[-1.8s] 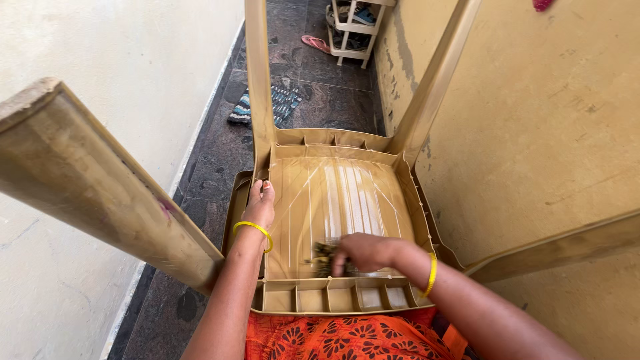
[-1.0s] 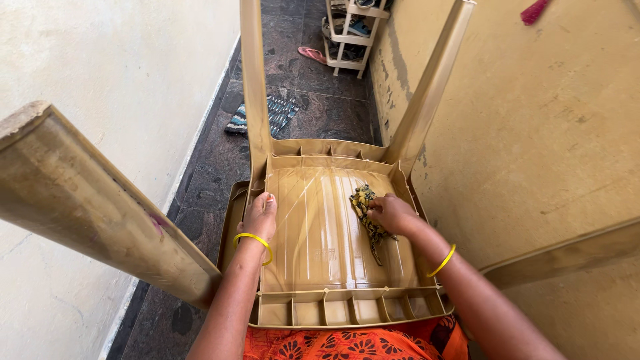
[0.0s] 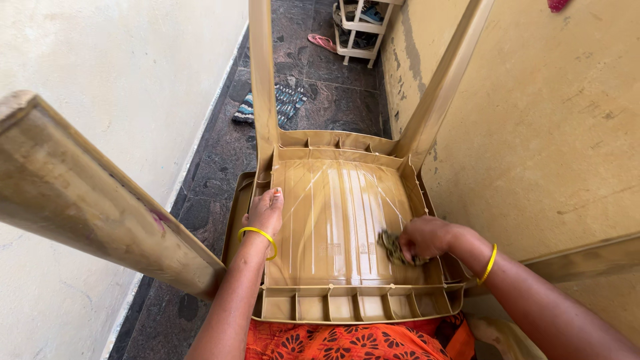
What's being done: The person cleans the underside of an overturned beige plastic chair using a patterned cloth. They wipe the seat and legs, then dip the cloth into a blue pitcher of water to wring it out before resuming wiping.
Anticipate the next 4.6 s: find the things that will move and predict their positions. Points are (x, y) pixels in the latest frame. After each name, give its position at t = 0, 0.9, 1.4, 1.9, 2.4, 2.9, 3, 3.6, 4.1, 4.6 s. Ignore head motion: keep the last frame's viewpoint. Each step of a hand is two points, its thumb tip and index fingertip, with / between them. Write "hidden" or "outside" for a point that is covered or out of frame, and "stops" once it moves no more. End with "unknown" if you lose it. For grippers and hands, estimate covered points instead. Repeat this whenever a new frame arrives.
yellow and black patterned cloth: (394, 247) (293, 272) (412, 275) (349, 249) (321, 275) (267, 299) (266, 298) (309, 299) (321, 301) (336, 299)
right hand: (420, 252)/(410, 261) (327, 284)/(305, 288) (419, 268)/(417, 267) (353, 240)/(338, 227) (333, 274)/(314, 258) (295, 324)/(284, 323) (293, 321)/(282, 319) (342, 321)/(329, 318) (356, 324)/(345, 321) (388, 325)/(364, 306)

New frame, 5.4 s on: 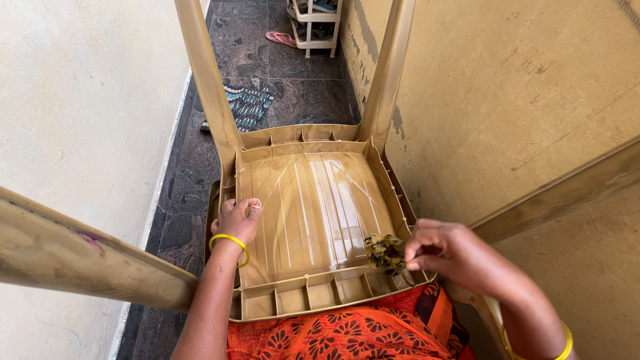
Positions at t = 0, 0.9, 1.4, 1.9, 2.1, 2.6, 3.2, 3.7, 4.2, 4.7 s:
beige plastic chair: (313, 212) (314, 212) (314, 210) (312, 212) (314, 215) (328, 210) (335, 209) (318, 216) (322, 214) (332, 212)
yellow and black patterned cloth: (386, 253) (363, 280) (421, 241) (297, 218) (298, 221) (357, 195) (302, 163) (257, 203) (332, 256) (326, 226)
left hand: (257, 206)/(256, 202) (258, 209)/(255, 204) (261, 209)/(258, 203) (265, 213)/(256, 199) (295, 242)/(293, 227) (366, 217)/(363, 203) (306, 171)/(296, 161) (249, 224)/(251, 221) (348, 246)/(341, 248) (300, 215)/(291, 200)
right hand: (410, 266)/(412, 261) (380, 292)/(373, 285) (430, 230)/(434, 234) (387, 216)/(379, 206) (383, 209)/(380, 201) (395, 185)/(392, 177) (385, 195)/(384, 190) (378, 204)/(376, 198) (381, 201)/(379, 195) (395, 186)/(395, 176)

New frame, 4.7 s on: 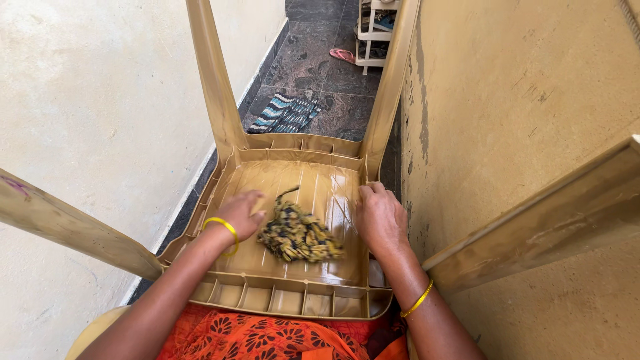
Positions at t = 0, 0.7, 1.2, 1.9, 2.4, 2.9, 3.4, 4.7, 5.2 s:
beige plastic chair: (288, 218) (284, 212) (289, 207) (290, 215) (285, 215) (285, 213) (291, 217) (286, 207) (288, 203)
yellow and black patterned cloth: (297, 233) (345, 231) (347, 173) (246, 180) (285, 201) (337, 229) (299, 213) (326, 158) (356, 121)
left hand: (270, 216)/(268, 200) (339, 256)/(352, 256) (347, 193)/(353, 182) (243, 202)/(249, 192) (329, 277)/(338, 270) (317, 216)/(331, 211) (276, 199)/(274, 178) stops
right hand: (359, 205)/(362, 194) (362, 203)/(366, 188) (359, 210)/(363, 200) (356, 221)/(361, 215) (353, 226)/(361, 218) (358, 201)/(361, 192) (326, 231)/(326, 211) (333, 161)/(331, 150) (350, 135)/(352, 126)

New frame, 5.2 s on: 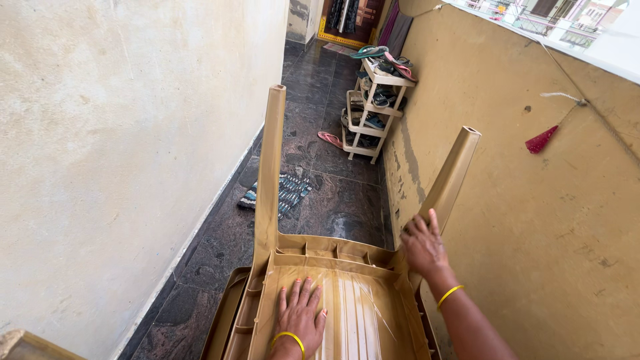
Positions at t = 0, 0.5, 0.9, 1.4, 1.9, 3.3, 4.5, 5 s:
beige plastic chair: (335, 320) (337, 315) (332, 323) (337, 334) (337, 332) (336, 321) (342, 320) (338, 326)
yellow and black patterned cloth: (410, 232) (472, 128) (439, 201) (424, 264) (425, 251) (355, 238) (343, 249) (315, 238)
left hand: (324, 312)/(317, 286) (322, 312)/(316, 285) (321, 307)/(315, 282) (325, 311)/(320, 284) (322, 314)/(316, 289) (321, 309)/(315, 285) (345, 253)/(342, 252) (301, 223)/(304, 218)
right hand: (402, 245)/(401, 234) (448, 149)/(462, 123) (408, 226)/(432, 198) (397, 286)/(416, 260) (420, 271)/(426, 248) (365, 237)/(360, 234) (369, 301)/(374, 291) (368, 303)/(371, 290)

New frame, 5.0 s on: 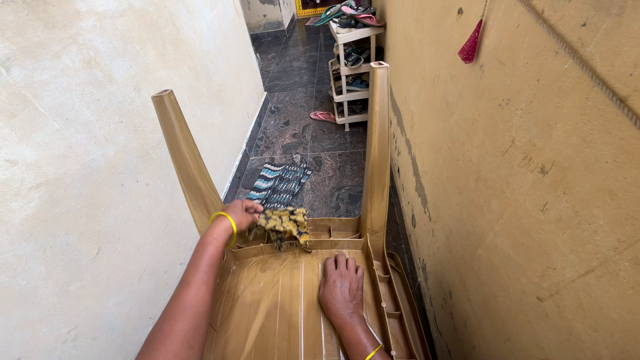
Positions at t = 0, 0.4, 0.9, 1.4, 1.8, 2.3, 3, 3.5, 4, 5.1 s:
yellow and black patterned cloth: (284, 224) (294, 222) (221, 201) (204, 137) (186, 98) (158, 79) (188, 130) (224, 233) (225, 255) (247, 292)
left hand: (262, 214)/(266, 208) (301, 233)/(289, 228) (239, 221)/(246, 211) (210, 162)/(203, 139) (189, 112)/(182, 94) (138, 83)/(137, 71) (174, 125)/(179, 114) (213, 227)/(219, 222) (221, 244)/(224, 238) (267, 332)/(275, 307)
right hand: (326, 276)/(329, 262) (329, 275)/(332, 261) (329, 277)/(331, 261) (329, 276)/(331, 258) (328, 276)/(330, 257) (331, 273)/(333, 258) (331, 276)/(332, 260) (331, 274)/(332, 259) (331, 276)/(333, 261) (325, 242)/(316, 209)

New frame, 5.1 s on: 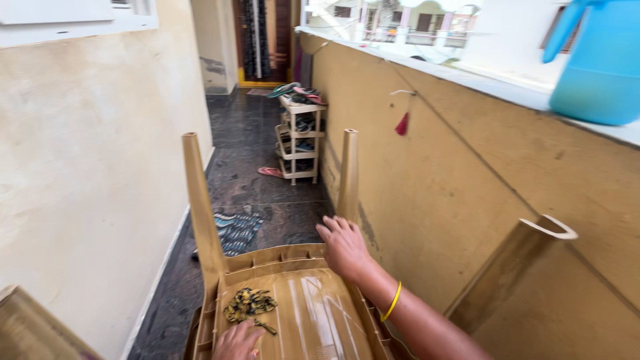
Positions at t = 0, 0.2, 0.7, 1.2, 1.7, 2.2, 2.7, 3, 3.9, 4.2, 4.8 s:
beige plastic chair: (285, 322) (296, 319) (295, 326) (289, 331) (289, 332) (277, 332) (276, 336) (283, 335) (283, 336) (284, 339) (287, 333)
yellow and black patterned cloth: (249, 304) (249, 304) (249, 304) (249, 304) (249, 304) (249, 304) (260, 309) (267, 235) (314, 278) (326, 288) (327, 285)
blue plastic pitcher: (603, 62) (603, 62) (629, 62) (430, 157) (306, 294) stops
left hand: (259, 350)/(265, 326) (262, 340)/(265, 323) (251, 339)/(257, 327) (247, 338)/(253, 328) (242, 328)/(247, 317) (227, 319)/(223, 300) (223, 317)/(218, 297) (224, 320)/(220, 299) (228, 322)/(227, 306) (229, 323)/(229, 308) (230, 322)/(231, 309)
right hand: (329, 249)/(322, 226) (435, 112)/(437, 63) (609, 28)/outside (449, 165)/(467, 139) (320, 302)/(326, 288) (263, 294)/(257, 284) (259, 293)/(255, 285) (275, 239)/(279, 224) (327, 313)/(326, 311) (327, 292)/(326, 292) (335, 271)/(333, 270)

